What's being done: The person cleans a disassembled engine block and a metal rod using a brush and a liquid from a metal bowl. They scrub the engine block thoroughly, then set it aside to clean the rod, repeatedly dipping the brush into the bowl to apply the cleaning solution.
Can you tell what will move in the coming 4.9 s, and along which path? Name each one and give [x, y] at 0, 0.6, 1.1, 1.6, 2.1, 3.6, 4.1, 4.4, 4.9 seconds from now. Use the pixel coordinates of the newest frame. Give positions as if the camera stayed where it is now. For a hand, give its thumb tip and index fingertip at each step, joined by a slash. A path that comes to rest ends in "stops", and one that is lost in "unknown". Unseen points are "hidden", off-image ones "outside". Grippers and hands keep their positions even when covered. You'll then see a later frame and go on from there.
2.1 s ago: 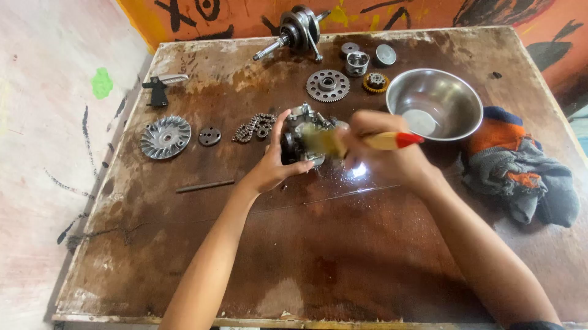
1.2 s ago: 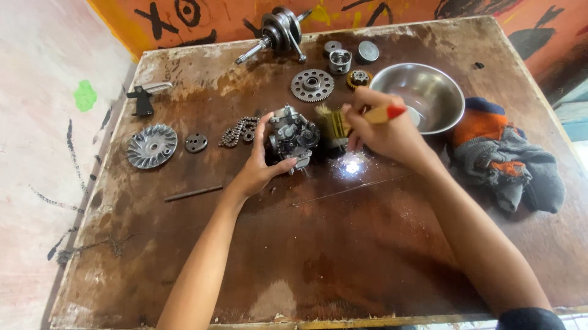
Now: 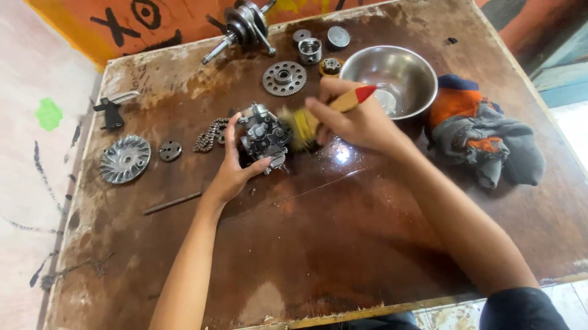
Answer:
grey metal engine block (carburetor): [270, 138] [271, 138] [270, 138] [270, 137] [271, 138] [272, 137] [274, 135] [283, 150] [276, 141]
wooden paintbrush with red tip: [329, 112] [331, 109] [326, 121] [331, 109] [336, 99] [341, 98] [332, 108] stops
left hand: [268, 163]/[236, 114] [269, 164]/[238, 114] [267, 165]/[236, 115] [268, 164]/[236, 115] [267, 165]/[237, 115] [286, 183]/[238, 119] [282, 167]/[254, 119] [276, 156]/[263, 124] [268, 135]/[254, 121]
right hand: [311, 105]/[325, 117] [315, 103]/[320, 111] [311, 121]/[327, 125] [320, 105]/[324, 110] [322, 89]/[330, 100] [326, 87]/[336, 97] [315, 98]/[331, 109] [315, 112]/[331, 114] [312, 97]/[321, 108]

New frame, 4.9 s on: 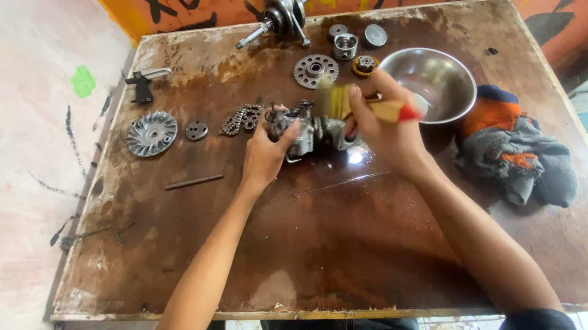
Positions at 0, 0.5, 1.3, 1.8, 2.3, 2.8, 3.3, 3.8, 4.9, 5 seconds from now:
wooden paintbrush with red tip: [367, 107] [372, 120] [453, 82] [340, 138] [336, 136] [321, 139] [377, 126] [381, 112] [386, 104] [380, 107]
left hand: [297, 125]/[282, 111] [300, 118]/[283, 115] [291, 126]/[270, 113] [282, 126]/[268, 111] [290, 133]/[282, 111] [307, 151]/[276, 107] [308, 149]/[277, 110] [291, 132]/[270, 108] stops
right hand: [350, 90]/[357, 102] [351, 117]/[366, 126] [440, 73]/[449, 78] [324, 129]/[339, 140] [318, 127]/[340, 137] [305, 135]/[322, 144] [356, 113]/[368, 128] [367, 98]/[375, 111] [375, 88]/[383, 100] [369, 94]/[377, 105]

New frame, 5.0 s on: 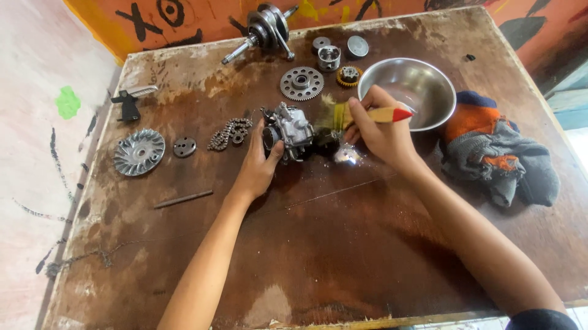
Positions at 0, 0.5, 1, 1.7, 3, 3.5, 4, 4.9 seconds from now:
grey metal engine block (carburetor): [293, 132] [292, 131] [293, 132] [294, 133] [293, 133] [289, 136] [290, 138] [285, 143]
wooden paintbrush with red tip: [362, 116] [363, 117] [358, 121] [362, 120] [354, 129] [349, 132] [349, 139] [346, 152]
left hand: [281, 144]/[260, 119] [280, 143]/[260, 119] [281, 144]/[261, 120] [282, 144]/[263, 120] [281, 144]/[261, 121] [271, 140]/[258, 123] [269, 131]/[260, 129] [293, 164]/[278, 119]
right hand: [351, 103]/[360, 113] [352, 105]/[362, 113] [345, 113]/[354, 119] [348, 106]/[360, 117] [338, 117]/[349, 128] [332, 123]/[345, 133] [329, 127]/[343, 137] [323, 141]/[342, 150]

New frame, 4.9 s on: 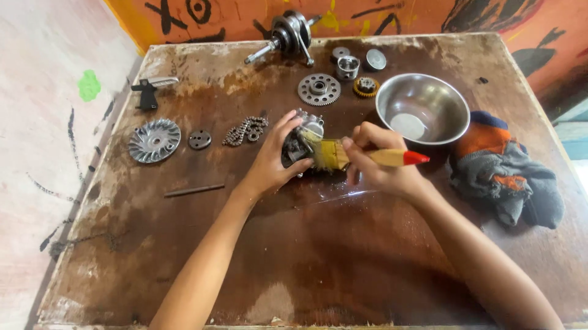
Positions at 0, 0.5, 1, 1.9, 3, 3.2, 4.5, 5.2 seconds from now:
wooden paintbrush with red tip: [367, 157] [365, 151] [375, 145] [430, 99] [370, 158] [367, 163] [352, 171] [360, 162]
left hand: [311, 165]/[299, 120] [313, 158]/[300, 116] [311, 150]/[297, 115] [298, 155]/[289, 117] [284, 136]/[291, 117] [283, 133]/[288, 115] [281, 130]/[276, 111] [287, 136]/[283, 124]
right hand: [345, 145]/[363, 155] [348, 139]/[362, 151] [361, 126]/[368, 141] [423, 82]/[430, 92] [350, 150]/[365, 161] [355, 145]/[365, 156] [331, 159]/[352, 173] [342, 150]/[353, 159]

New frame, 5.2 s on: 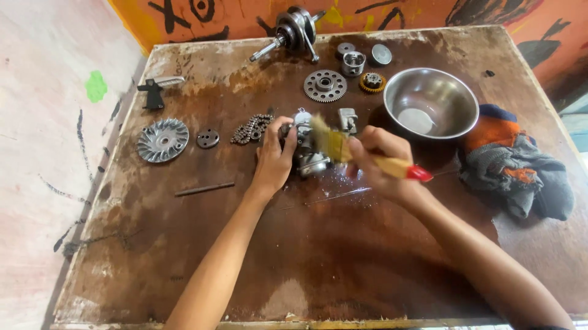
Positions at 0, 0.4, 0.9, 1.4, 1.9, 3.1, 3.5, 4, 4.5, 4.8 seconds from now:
wooden paintbrush with red tip: [369, 157] [380, 158] [368, 167] [372, 162] [382, 153] [388, 146] [373, 159] [456, 100] [417, 120] [365, 139]
left hand: [294, 133]/[290, 121] [303, 136]/[292, 114] [314, 149]/[293, 120] [306, 144]/[296, 122] [287, 136]/[293, 123] [299, 143]/[303, 125] [293, 139]/[300, 127] [293, 139]/[299, 132] [315, 162]/[302, 131] [311, 164]/[300, 131]
right hand: [352, 145]/[363, 154] [363, 142]/[373, 154] [351, 155]/[362, 166] [355, 154]/[366, 163] [367, 140]/[379, 155] [371, 131]/[380, 137] [357, 144]/[366, 152] [440, 84]/[454, 94] [401, 103]/[410, 113] [347, 127]/[359, 137]

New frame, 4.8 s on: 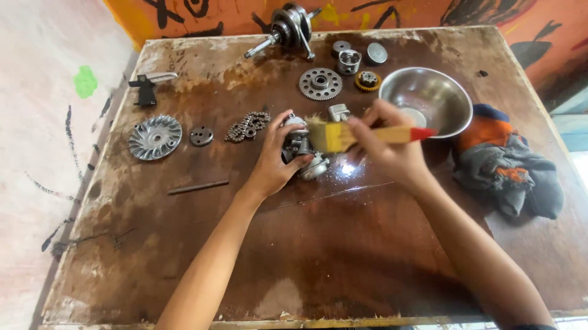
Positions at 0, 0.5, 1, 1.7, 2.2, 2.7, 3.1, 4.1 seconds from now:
wooden paintbrush with red tip: [369, 136] [389, 127] [379, 143] [378, 137] [367, 135] [363, 104] [374, 130] [374, 155]
left hand: [313, 160]/[302, 127] [313, 160]/[301, 128] [312, 158]/[301, 129] [314, 161]/[302, 120] [316, 160]/[297, 113] [313, 160]/[286, 111] [316, 162]/[294, 114] [314, 159]/[297, 118]
right hand: [351, 123]/[363, 134] [369, 114]/[382, 125] [360, 129]/[372, 141] [366, 120]/[376, 134] [359, 115]/[368, 126] [350, 90]/[361, 99] [359, 120]/[373, 128] [355, 144]/[372, 155]

